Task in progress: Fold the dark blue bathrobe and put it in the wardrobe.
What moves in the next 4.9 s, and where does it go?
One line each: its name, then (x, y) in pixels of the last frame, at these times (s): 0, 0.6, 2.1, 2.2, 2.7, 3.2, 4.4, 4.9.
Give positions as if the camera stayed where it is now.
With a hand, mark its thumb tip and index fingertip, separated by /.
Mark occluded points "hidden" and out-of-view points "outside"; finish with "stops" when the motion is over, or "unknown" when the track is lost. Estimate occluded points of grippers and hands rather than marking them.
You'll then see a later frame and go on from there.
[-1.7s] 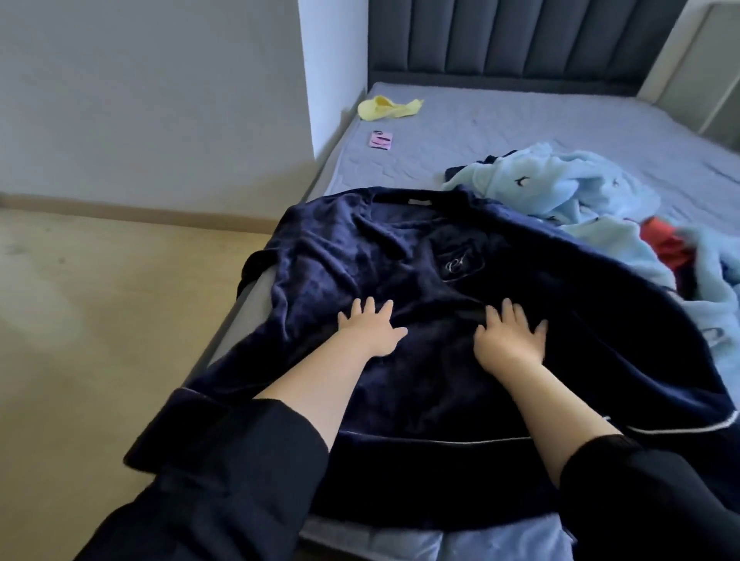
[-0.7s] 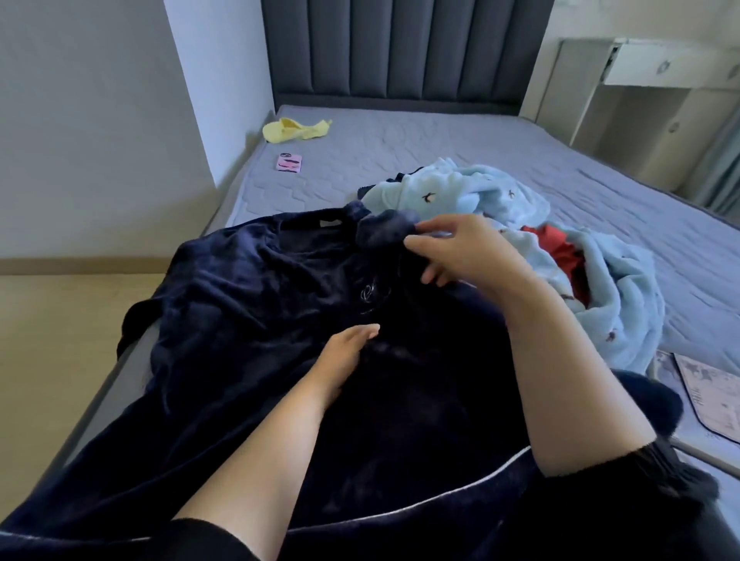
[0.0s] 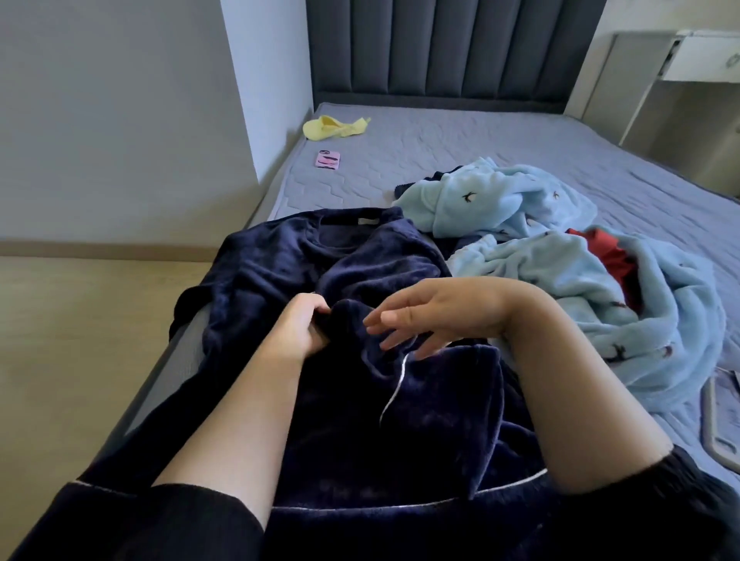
dark blue bathrobe: (364, 382) (350, 387) (346, 387) (346, 385) (343, 392) (350, 373) (385, 324) (393, 328)
left hand: (332, 315)/(342, 304) (302, 349)/(308, 348) (237, 437)/(261, 421) (234, 398)/(255, 386) (185, 458)/(208, 444) (297, 338)/(297, 337) unknown
right hand: (372, 312)/(367, 323) (383, 323)/(396, 360) (348, 339)/(331, 345) (347, 340)/(331, 342) (345, 368)/(328, 355) (395, 306)/(387, 312) (462, 250)/(478, 267) (500, 280)/(493, 298)

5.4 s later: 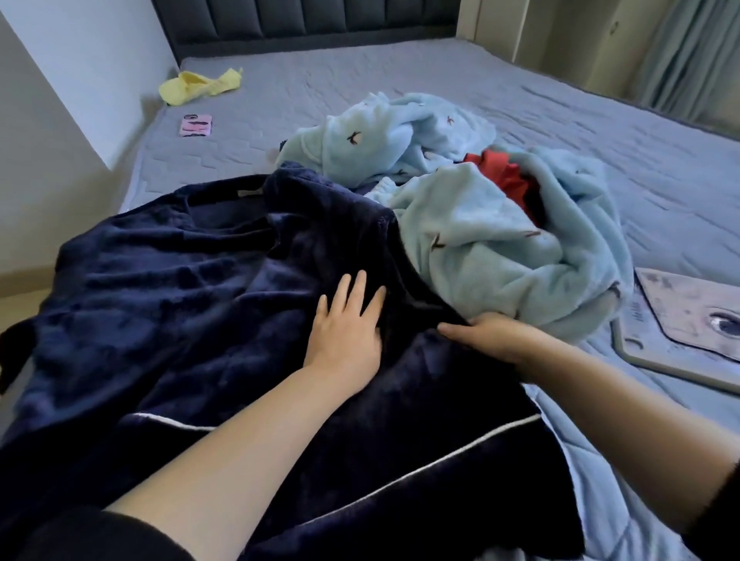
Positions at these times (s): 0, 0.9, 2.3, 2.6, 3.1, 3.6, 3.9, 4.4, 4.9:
dark blue bathrobe: (283, 341) (242, 364) (241, 388) (254, 391) (260, 385) (251, 399) (235, 404) (250, 393) (260, 389)
left hand: (374, 322)/(378, 277) (429, 432)/(460, 420) (390, 497)/(409, 469) (356, 426)/(382, 419) (271, 400)/(259, 353) (160, 499)/(185, 467) (45, 559)/(107, 500) (228, 460)/(229, 394) (237, 432)/(207, 367)
right hand: (430, 325)/(451, 348) (551, 418)/(514, 410) (534, 450)/(513, 442) (455, 409)/(473, 418) (394, 360)/(391, 353) (310, 427)/(247, 383) (211, 504)/(196, 469) (307, 361)/(328, 348) (281, 323)/(283, 286)

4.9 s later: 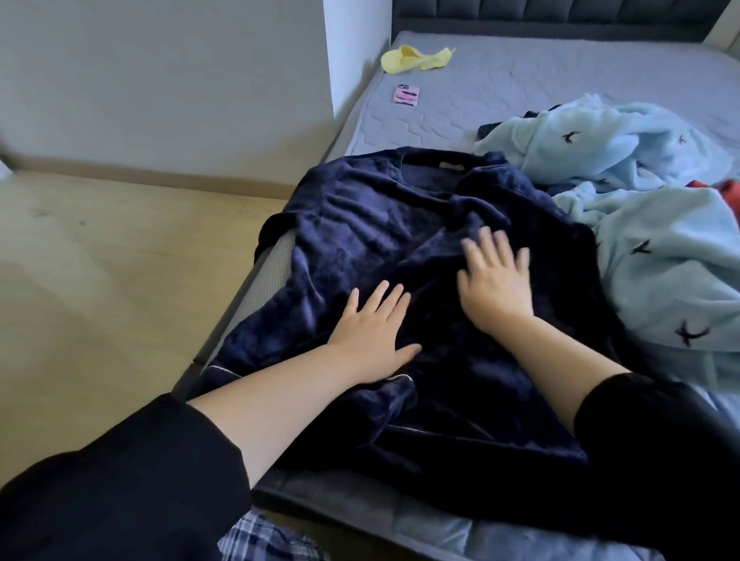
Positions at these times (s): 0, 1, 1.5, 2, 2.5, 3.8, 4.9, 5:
dark blue bathrobe: (434, 318) (417, 275) (424, 290) (432, 290) (432, 302) (446, 321) (433, 323) (425, 321)
left hand: (417, 339)/(406, 286) (286, 191)/(293, 201) (366, 264)/(389, 242) (374, 240)/(366, 260) (361, 252)/(370, 244) (412, 246)/(410, 193) (402, 276)/(390, 247) (371, 267)/(352, 244)
right hand: (464, 276)/(473, 247) (360, 247)/(365, 227) (522, 197)/(493, 202) (542, 204)/(531, 262) (506, 256)/(519, 263) (509, 320)/(505, 324) (484, 301)/(486, 276) (486, 289)/(494, 274)

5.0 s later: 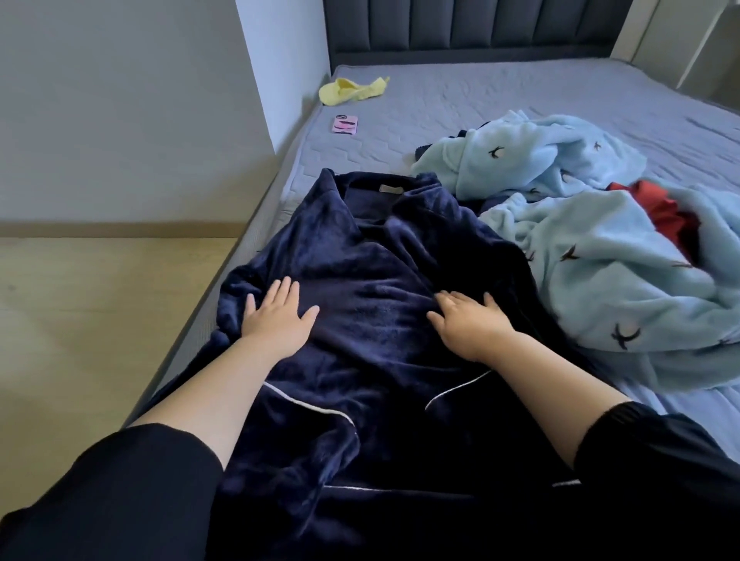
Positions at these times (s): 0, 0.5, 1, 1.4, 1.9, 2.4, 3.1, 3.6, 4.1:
dark blue bathrobe: (376, 353) (374, 335) (383, 316) (386, 309) (378, 258) (366, 337) (380, 334) (377, 342) (379, 315)
left hand: (313, 303)/(293, 281) (333, 262)/(326, 242) (320, 211)/(304, 199) (317, 218)/(307, 216) (278, 151)/(273, 145) (250, 248)/(277, 255) (346, 255)/(346, 213) (319, 267)/(312, 243) (290, 206)/(300, 201)
right hand: (431, 312)/(439, 295) (373, 270)/(379, 248) (425, 194)/(445, 201) (447, 219)/(452, 224) (465, 143)/(459, 136) (481, 267)/(463, 266) (398, 236)/(403, 221) (407, 256)/(418, 245) (430, 210)/(425, 206)

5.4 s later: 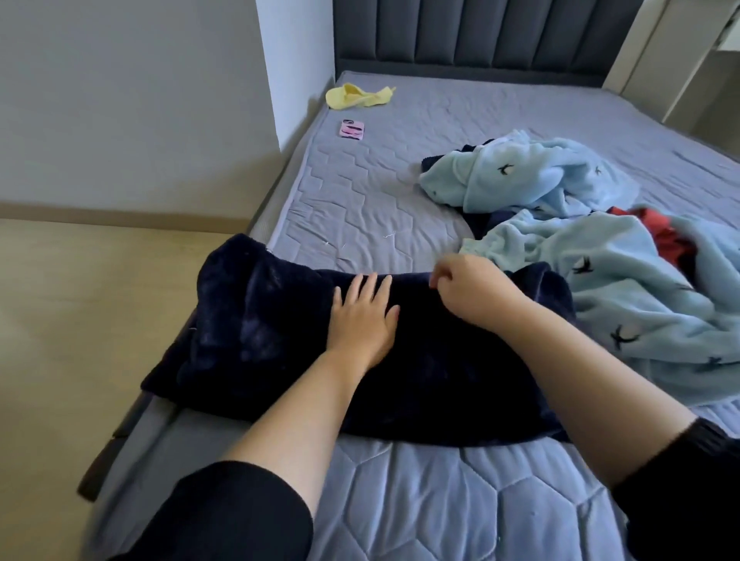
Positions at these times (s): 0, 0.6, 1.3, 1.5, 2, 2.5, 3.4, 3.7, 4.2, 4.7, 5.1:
dark blue bathrobe: (376, 353) (374, 349) (403, 355) (398, 353) (397, 353) (392, 353) (403, 346) (418, 341) (488, 339) (490, 350) (478, 354)
left hand: (395, 303)/(386, 274) (415, 293)/(407, 262) (296, 286)/(295, 268) (262, 285)/(258, 272) (225, 278)/(220, 299) (219, 282)/(220, 313) (264, 248)/(251, 256) (364, 209)/(357, 219) (561, 291)/(533, 281) (546, 322)/(537, 300) (527, 338)/(502, 284)
right hand: (438, 283)/(429, 290) (507, 290)/(509, 277) (354, 301)/(363, 275) (353, 301)/(363, 274) (359, 305)/(368, 283) (360, 305)/(369, 280) (365, 282)/(362, 286) (423, 258)/(394, 272) (603, 259)/(563, 284) (534, 295)/(538, 302) (537, 260)/(525, 259)

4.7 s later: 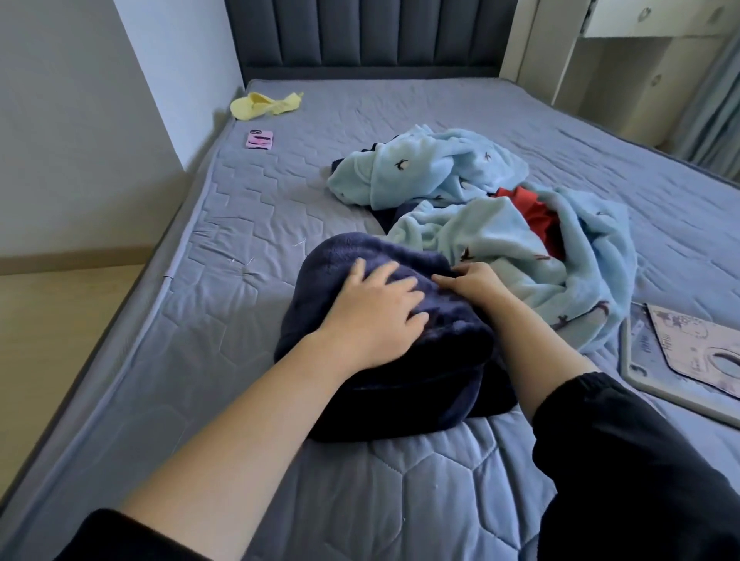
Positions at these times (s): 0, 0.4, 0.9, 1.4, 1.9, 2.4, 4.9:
dark blue bathrobe: (393, 341) (383, 347) (394, 346) (394, 348) (321, 286) (295, 353) (173, 12)
left hand: (426, 307)/(424, 287) (417, 324)/(394, 277) (379, 317)/(380, 275) (381, 329)/(377, 283) (290, 223)/(292, 198) (350, 314)/(324, 276) outside/(64, 14)
right hand: (430, 281)/(436, 287) (425, 248)/(418, 249) (424, 282)/(449, 280) (433, 300)/(444, 322) (367, 242)/(372, 247) (390, 224)/(397, 222) outside

